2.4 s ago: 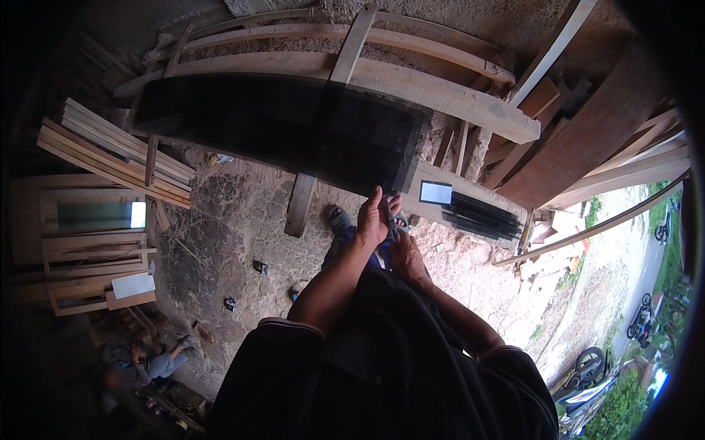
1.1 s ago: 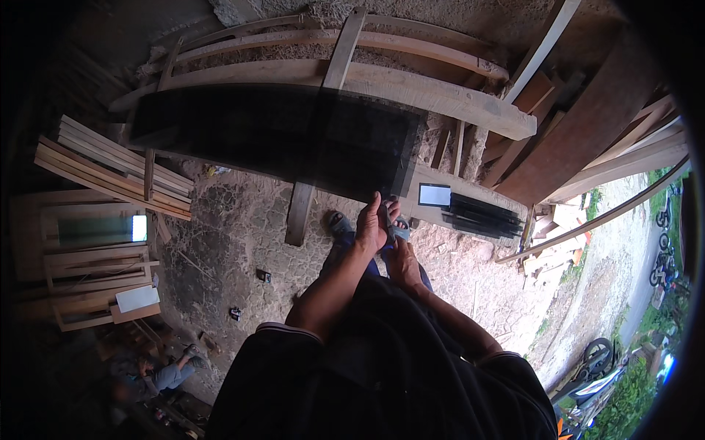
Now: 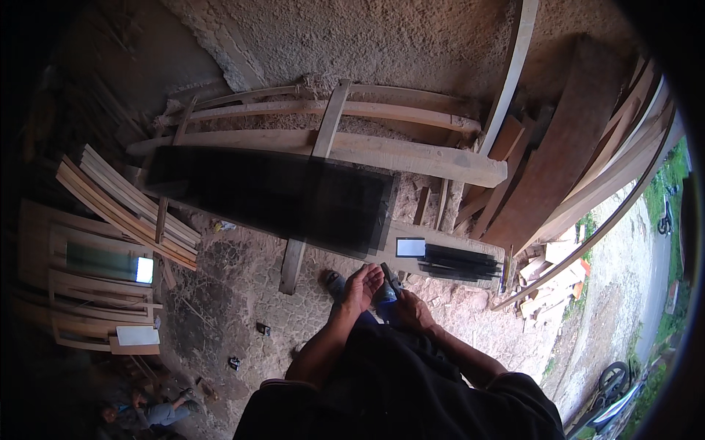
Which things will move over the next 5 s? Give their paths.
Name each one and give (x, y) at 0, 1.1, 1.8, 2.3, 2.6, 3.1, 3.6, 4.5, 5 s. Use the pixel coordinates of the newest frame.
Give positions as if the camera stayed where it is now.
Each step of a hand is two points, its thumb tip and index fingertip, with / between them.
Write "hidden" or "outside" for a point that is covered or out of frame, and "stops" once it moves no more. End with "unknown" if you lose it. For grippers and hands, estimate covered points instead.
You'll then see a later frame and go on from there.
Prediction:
metal pliers: (393, 285) (406, 280) (328, 266) (304, 329) (285, 354) (264, 344) (257, 355) (254, 356) (259, 352)
left hand: (366, 264)/(375, 266) (370, 242)/(361, 214) (334, 268)/(348, 270) (291, 327)/(300, 312) (279, 342)/(259, 326) (263, 336)/(232, 321) (259, 346)/(239, 336) (255, 349)/(233, 343) (258, 347)/(242, 342)
right hand: (397, 303)/(397, 295) (406, 298)/(406, 296) (349, 302)/(352, 262) (421, 224)/(405, 188) (432, 110)/(377, 92) (298, 255)/(271, 236) (264, 284)/(246, 270) (245, 295)/(238, 280) unknown

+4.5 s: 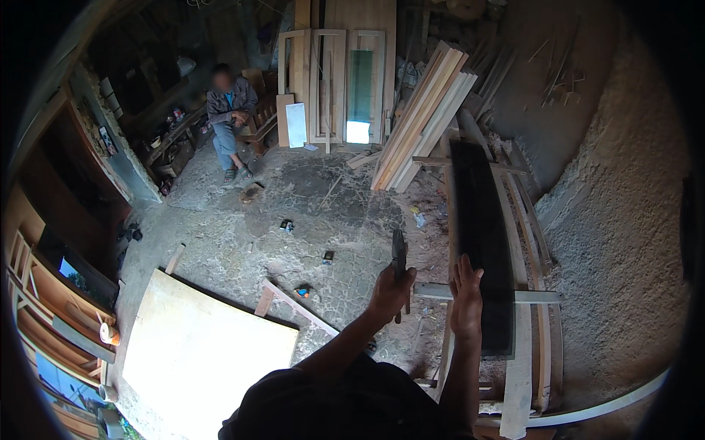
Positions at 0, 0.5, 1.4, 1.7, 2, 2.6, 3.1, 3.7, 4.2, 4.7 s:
metal pliers: (400, 272) (396, 274) (342, 246) (348, 249) (367, 260) (412, 344) (456, 384) (453, 393) (424, 378) (428, 374)
left hand: (413, 274)/(405, 252) (407, 275)/(401, 259) (353, 246)/(348, 231) (359, 247)/(356, 245) (376, 260)/(372, 245) (425, 337)/(425, 338) (446, 386)/(449, 375) (432, 343)/(427, 344) (445, 338)/(439, 351) (452, 342)/(449, 355)

